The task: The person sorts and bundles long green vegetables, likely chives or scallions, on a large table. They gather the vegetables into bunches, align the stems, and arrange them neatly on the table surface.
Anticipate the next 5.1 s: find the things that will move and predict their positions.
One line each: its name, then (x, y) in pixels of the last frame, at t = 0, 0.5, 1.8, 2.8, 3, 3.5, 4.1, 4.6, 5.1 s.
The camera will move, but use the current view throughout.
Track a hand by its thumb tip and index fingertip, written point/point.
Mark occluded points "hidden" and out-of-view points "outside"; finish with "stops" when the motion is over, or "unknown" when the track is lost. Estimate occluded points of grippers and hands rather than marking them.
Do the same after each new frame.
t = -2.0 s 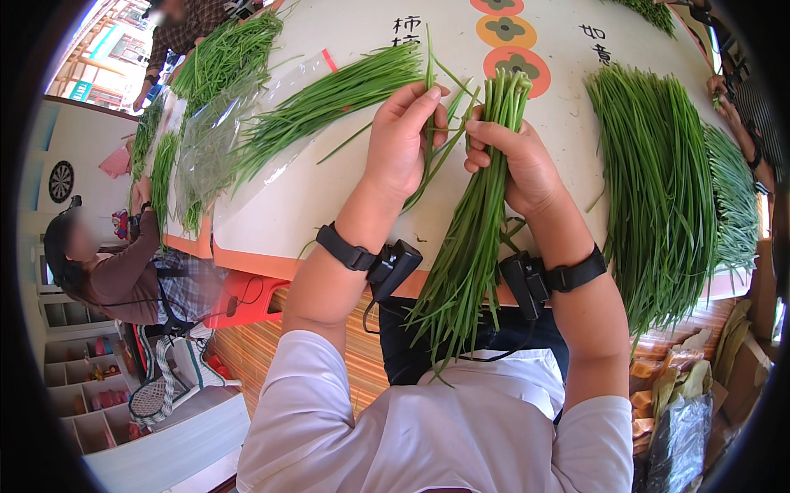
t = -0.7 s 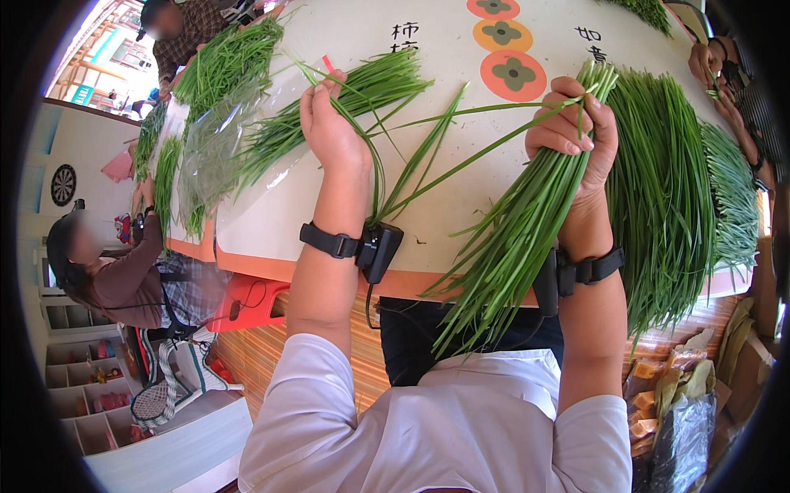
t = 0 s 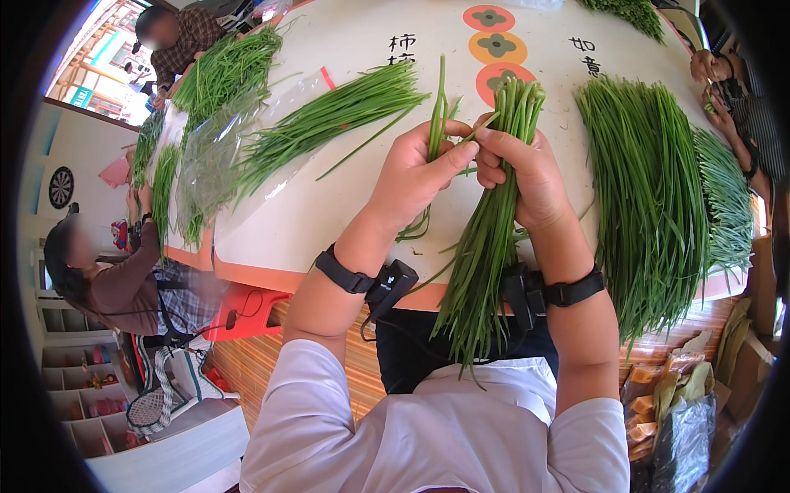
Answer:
large bunch of green chives: (491, 216) (480, 220) (472, 228) (478, 217) (479, 217) (479, 217) (502, 203) (546, 230) (477, 228)
few long chive stalks: (436, 142) (432, 145) (456, 155) (460, 137) (460, 138) (470, 147) (460, 160) hidden hidden
single chive stalk: (423, 160) (423, 160) (423, 160) (423, 160) (423, 160) (423, 160) (423, 160) (433, 154) (456, 153)
left hand: (468, 144)/(475, 140) (464, 134)/(466, 136) (469, 149)/(466, 136) (465, 136)/(469, 148) (467, 136)/(468, 145) (480, 148)/(478, 144) (463, 162)/(472, 142) (439, 153)/(430, 146) (458, 141)/(460, 141)
right hand: (485, 131)/(485, 137) (484, 125)/(476, 133) (474, 123)/(471, 134) (494, 114)/(491, 125) (493, 115)/(487, 125) (490, 115)/(495, 127) (556, 94)/(545, 101) (585, 98)/(579, 105) (486, 119)/(490, 130)

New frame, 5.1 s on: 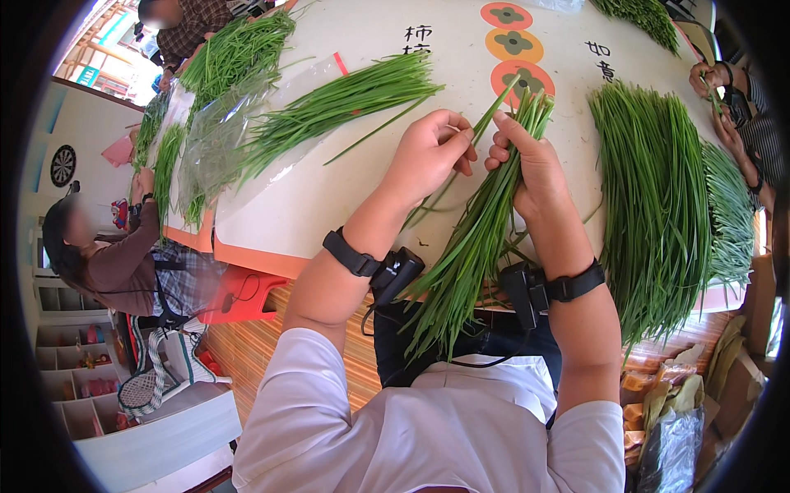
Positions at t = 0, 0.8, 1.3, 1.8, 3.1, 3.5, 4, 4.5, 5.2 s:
thin chive leaf: (369, 134) (369, 134) (369, 134) (369, 134) (369, 134) (369, 134) hidden hidden (449, 122)
left hand: (470, 134)/(472, 134) (407, 116)/(400, 109) (385, 106)/(383, 99) (389, 109)/(391, 100) (485, 137)/(483, 129) (478, 136)/(472, 132) (409, 105)/(404, 102) (404, 104)/(402, 101) (458, 117)/(459, 115)

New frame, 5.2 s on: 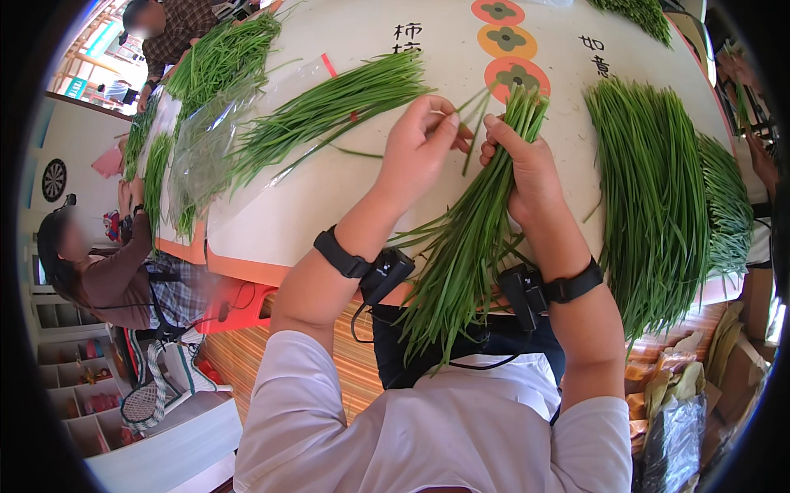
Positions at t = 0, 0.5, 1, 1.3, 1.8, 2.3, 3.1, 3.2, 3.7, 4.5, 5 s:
single chive stalk: (336, 136) (336, 136) (336, 136) (336, 136) (387, 124) (393, 127) (502, 156) hidden hidden hidden hidden
left hand: (453, 117)/(454, 115) (480, 133)/(480, 129) (436, 114)/(432, 112) (390, 113)/(388, 107) (394, 125)/(391, 120) (401, 126)/(398, 124) (494, 155)/(490, 149) (497, 156)/(492, 149) (392, 109)/(389, 97) (377, 94)/(376, 83) (425, 104)/(428, 91)
right hand: (491, 120)/(496, 128) (484, 120)/(487, 123) (510, 116)/(508, 122) (507, 117)/(509, 123) (505, 119)/(507, 123) (503, 118)/(506, 125) (497, 119)/(504, 119) stops

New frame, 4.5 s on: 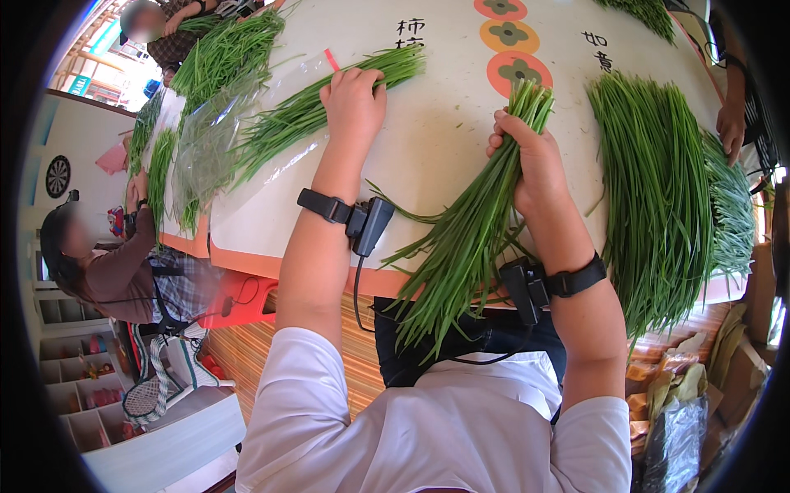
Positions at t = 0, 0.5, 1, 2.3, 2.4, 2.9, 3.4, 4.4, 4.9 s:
small handful of chives: hidden hidden hidden hidden hidden hidden hidden (365, 82) (465, 130)
left hand: (379, 89)/(378, 78) (426, 98)/(428, 85) (478, 137)/(477, 125) (482, 137)/(482, 126) (480, 141)/(480, 130) (432, 140)/(429, 150) (374, 99)/(371, 87) (372, 74)/(371, 73) (468, 123)/(476, 126)

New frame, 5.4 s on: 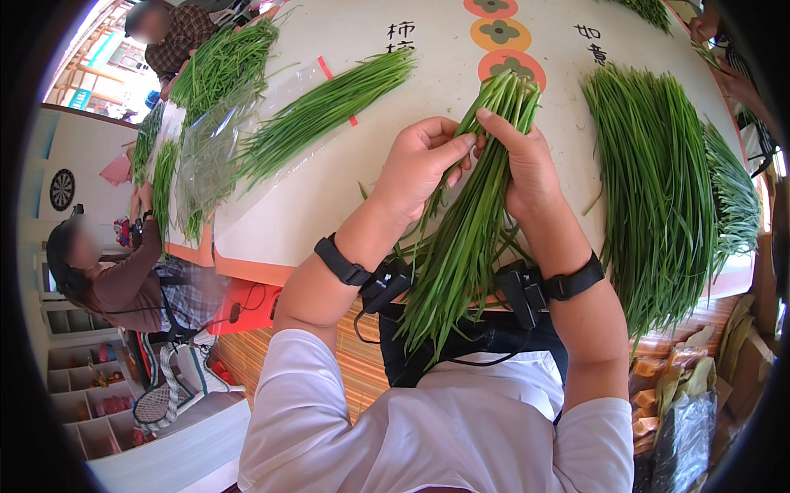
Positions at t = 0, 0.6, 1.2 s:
small handful of chives: (459, 142) (461, 142) (437, 130)
left hand: (470, 134)/(474, 139) (466, 134)/(473, 134) (441, 117)/(452, 123)

